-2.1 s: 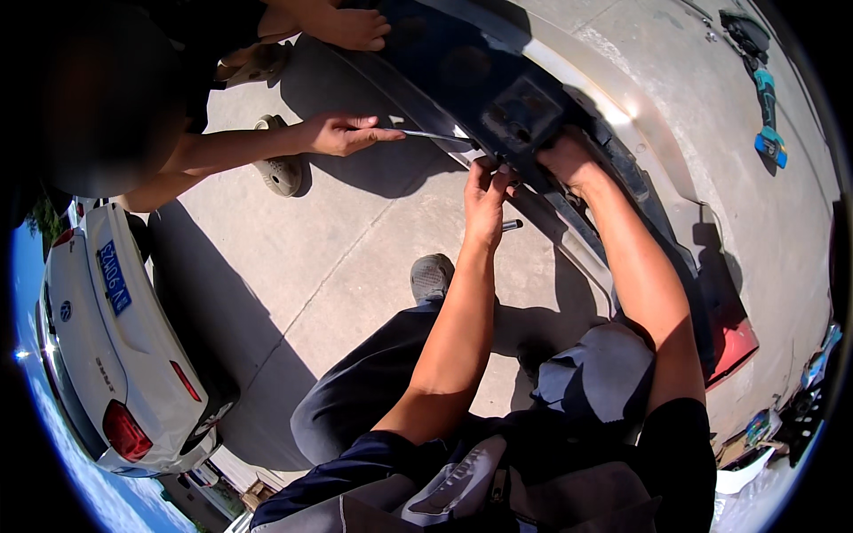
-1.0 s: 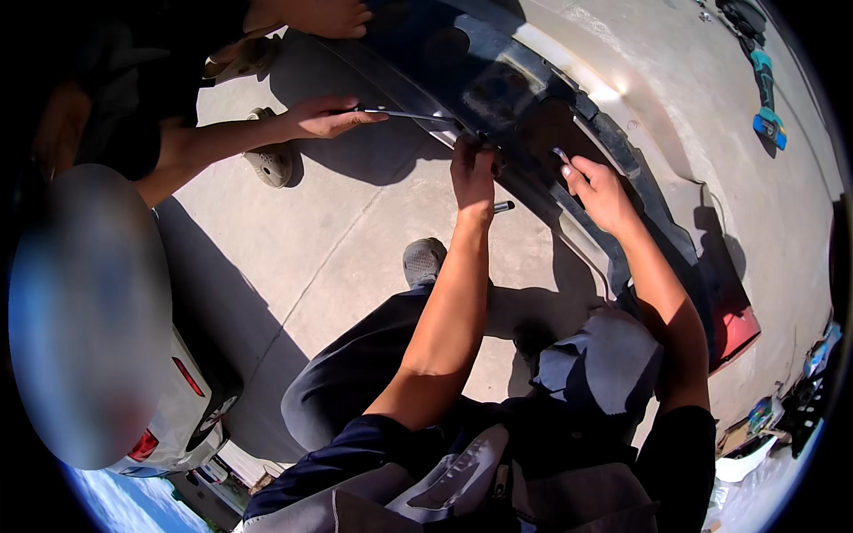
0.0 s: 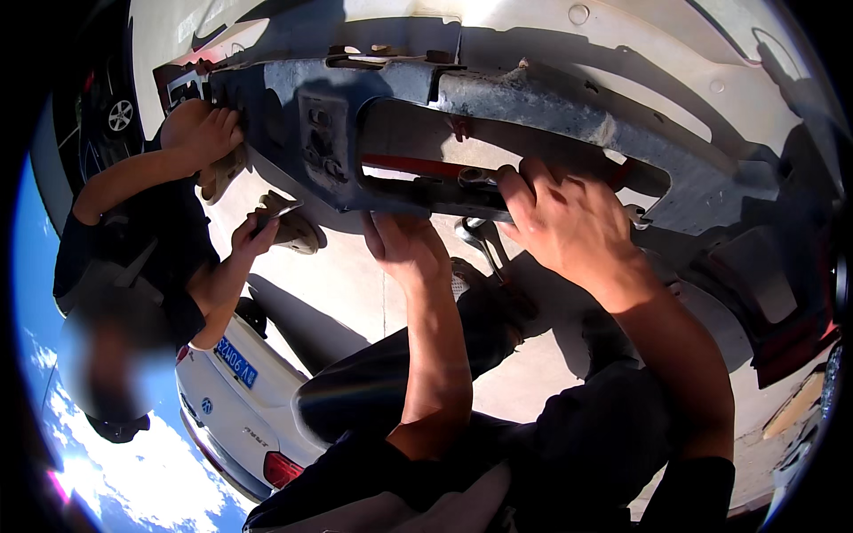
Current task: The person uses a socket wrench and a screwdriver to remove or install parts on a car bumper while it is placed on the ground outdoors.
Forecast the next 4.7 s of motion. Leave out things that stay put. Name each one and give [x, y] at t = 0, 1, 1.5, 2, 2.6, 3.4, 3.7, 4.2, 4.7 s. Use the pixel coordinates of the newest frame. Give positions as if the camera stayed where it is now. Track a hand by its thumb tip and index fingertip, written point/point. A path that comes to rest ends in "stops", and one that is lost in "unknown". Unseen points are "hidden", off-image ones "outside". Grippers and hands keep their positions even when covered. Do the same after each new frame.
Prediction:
car bumper with dark metal reinforcement: [400, 113] [360, 140] [332, 142] stops
silver combination wrench: [513, 187] [473, 171] [438, 351] stops
small metal bolt with washer: hidden [395, 175] [411, 158] [420, 153] [410, 160] [415, 158] [419, 162] [417, 164] [422, 153]
left hand: [374, 204]/[369, 173] [404, 173]/[403, 169] [416, 163]/[414, 158] [427, 159]/[424, 157] [413, 164]/[416, 165] [425, 163]/[425, 160] [425, 163]/[428, 163] [421, 165]/[422, 162] [436, 163]/[433, 161]
right hand: [513, 216]/[520, 181] [537, 160]/[541, 138] [464, 149]/[478, 144] [433, 126]/[423, 92] [451, 127]/[429, 104] [451, 126]/[429, 105] [449, 127]/[428, 103] [450, 128]/[426, 104] [458, 124]/[438, 97]

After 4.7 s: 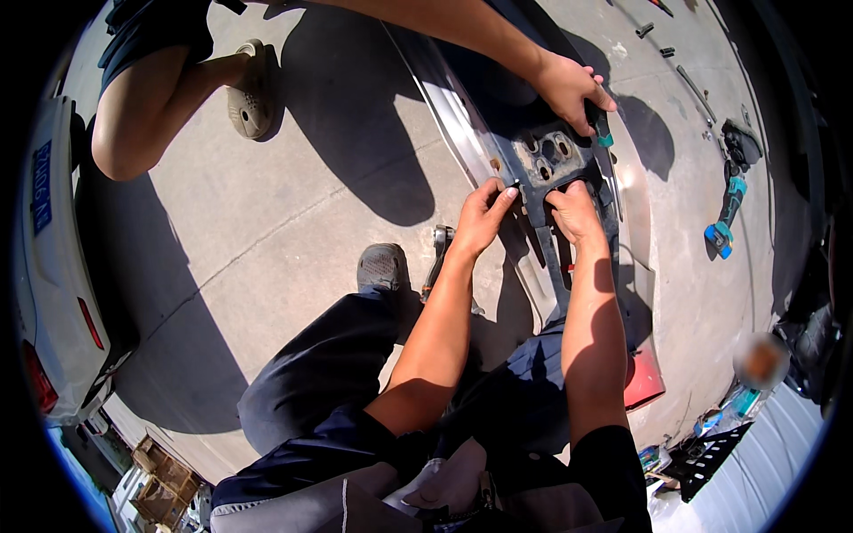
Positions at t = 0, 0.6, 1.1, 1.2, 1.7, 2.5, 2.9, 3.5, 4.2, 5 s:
small metal bolt with washer: [510, 185] [506, 189] [507, 186] [502, 187] [499, 184] [502, 189] [502, 185] [498, 184] [480, 189] [564, 207]
left hand: [517, 199]/[508, 193] [514, 196]/[505, 190] [510, 191]/[505, 194] [509, 189]/[505, 194] [508, 190]/[503, 194] [510, 192]/[507, 189] [512, 190]/[507, 188] [504, 188]/[504, 187] [474, 190]/[477, 188] [555, 205]/[550, 210]
right hand: [539, 193]/[534, 170] [534, 191]/[531, 173] [533, 192]/[531, 179] [531, 191]/[530, 178] [530, 188]/[528, 169] [535, 185]/[529, 170] [535, 189]/[531, 178] [538, 187]/[535, 173] [546, 190]/[544, 180] [581, 214]/[581, 199]

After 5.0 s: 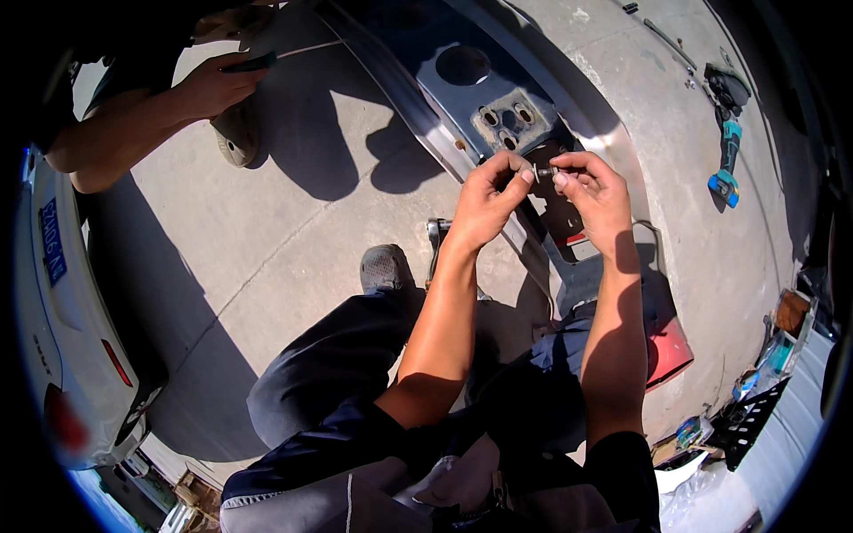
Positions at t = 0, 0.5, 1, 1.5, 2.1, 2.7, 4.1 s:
ratchet socket wrench with orange-black handle: [436, 243] [436, 243] [436, 243] [436, 243] [436, 243] [443, 240] [386, 249]
small metal bolt with washer: [541, 173] [549, 181] [549, 177] [554, 182] [609, 152] hidden hidden
left hand: [531, 173]/[528, 180] [543, 190]/[539, 178] [542, 187]/[536, 174] [545, 193]/[540, 178] [521, 163]/[514, 141] [449, 236]/[430, 230] [362, 214]/[369, 218]
right hand: [559, 177]/[556, 162] [565, 163]/[567, 190] [571, 165]/[570, 200] [568, 175]/[570, 188] [616, 146]/[605, 160] [602, 131]/[590, 127] [634, 209]/[619, 193]

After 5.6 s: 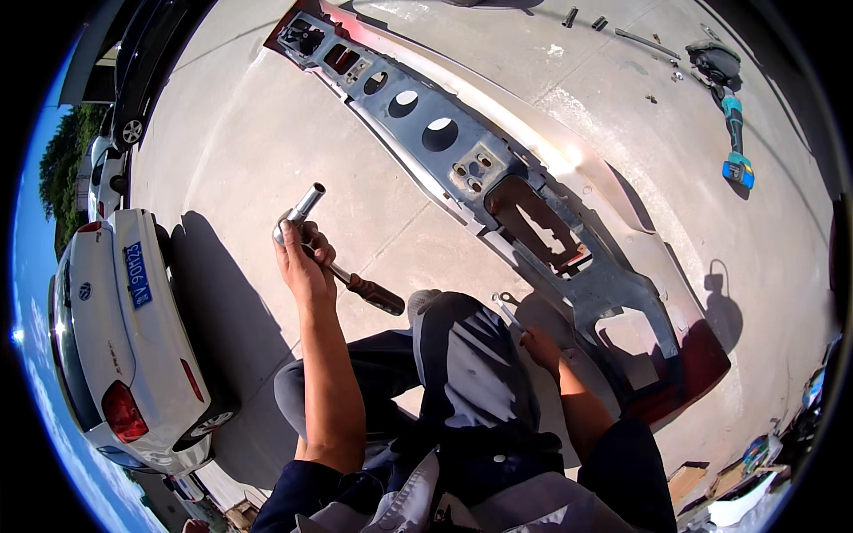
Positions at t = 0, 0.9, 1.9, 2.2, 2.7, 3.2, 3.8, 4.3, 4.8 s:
ratchet socket wrench with orange-black handle: [333, 269] [443, 176] [461, 161] [442, 155] [443, 152] [447, 156] [449, 158] [446, 158] [492, 135]
silver combination wrench: [514, 317] [532, 221] [530, 223] [519, 209] [532, 234] [508, 211] [524, 203] [510, 189] [492, 197]
left hand: [283, 226]/[300, 221] [426, 109]/[442, 116] [440, 93]/[460, 112] [423, 84]/[438, 103] [426, 75]/[440, 101] [433, 81]/[444, 104] [436, 90]/[448, 110] [434, 85]/[446, 105] [502, 59]/[498, 80]
right hand: [523, 337]/[523, 341] [555, 241]/[553, 235] [532, 236]/[530, 226] [507, 215]/[506, 214] [543, 230]/[527, 226] [510, 229]/[498, 229] [531, 222]/[536, 223] [518, 199]/[516, 215] [514, 188]/[516, 185]

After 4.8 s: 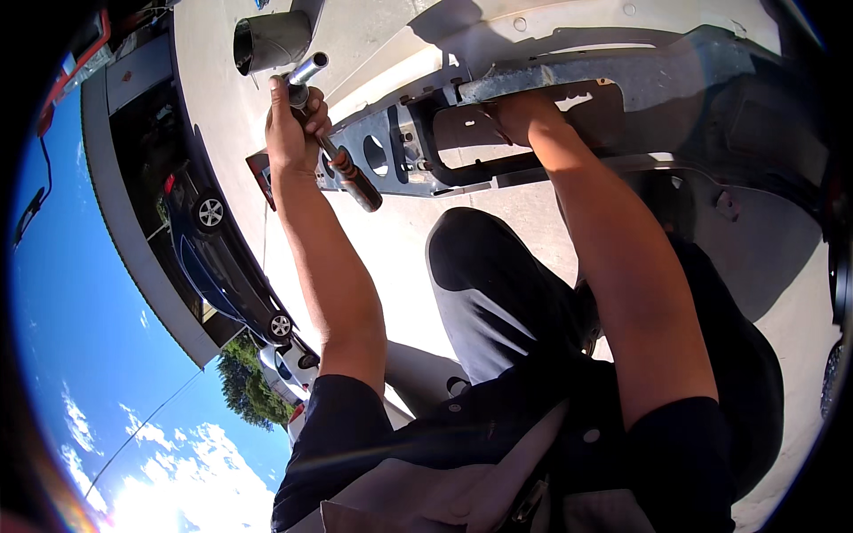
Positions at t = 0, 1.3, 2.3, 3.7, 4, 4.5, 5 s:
ratchet socket wrench with orange-black handle: [327, 144] [380, 56] [375, 61] [374, 69] [354, 50] [348, 59] [370, 65]
left hand: [283, 79]/[318, 79] [427, 43]/[413, 31] [425, 53]/[413, 38] [416, 49]/[407, 36] [437, 42]/[413, 38] [433, 44]/[415, 33] [416, 46]/[407, 33]
right hand: [490, 97]/[492, 91] [510, 109]/[508, 90] [496, 116]/[503, 101] [501, 107]/[504, 95] [511, 107]/[515, 97] [506, 99]/[508, 83] [500, 111]/[507, 95]

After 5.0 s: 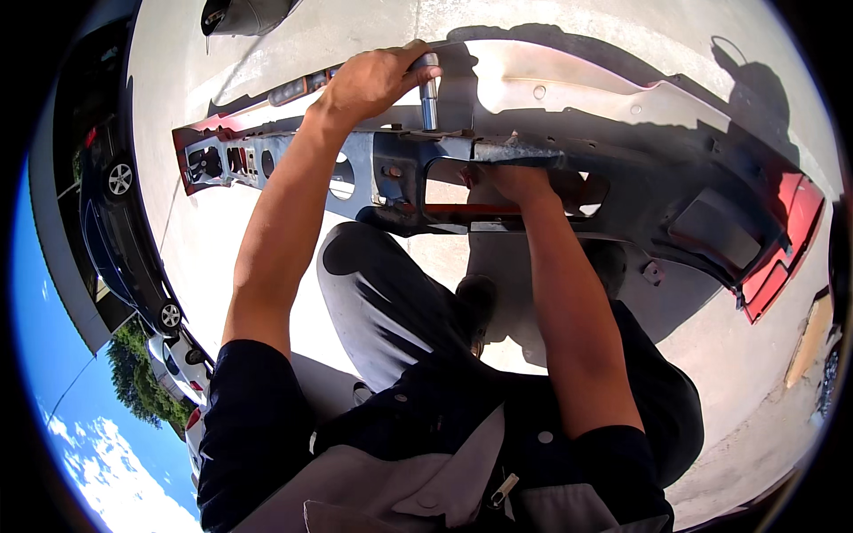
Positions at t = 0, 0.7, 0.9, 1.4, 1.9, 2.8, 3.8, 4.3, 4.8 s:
ratchet socket wrench with orange-black handle: [373, 73] [334, 53] [350, 49] [357, 36] [328, 54] [322, 57] hidden hidden hidden
left hand: [434, 73]/[424, 52] [433, 75]/[418, 54] [443, 73]/[434, 50] [444, 71]/[431, 51] [437, 70]/[419, 48] [415, 38]/[394, 29] [409, 117]/[410, 108] [432, 125]/[418, 125] [435, 121]/[419, 124]
right hand: [476, 156]/[485, 140] [468, 148]/[485, 139] [467, 150]/[482, 131] [463, 152]/[484, 121] [472, 148]/[486, 128] [471, 147]/[481, 122] [472, 149]/[481, 134] [460, 147]/[482, 132] [462, 143]/[477, 136]

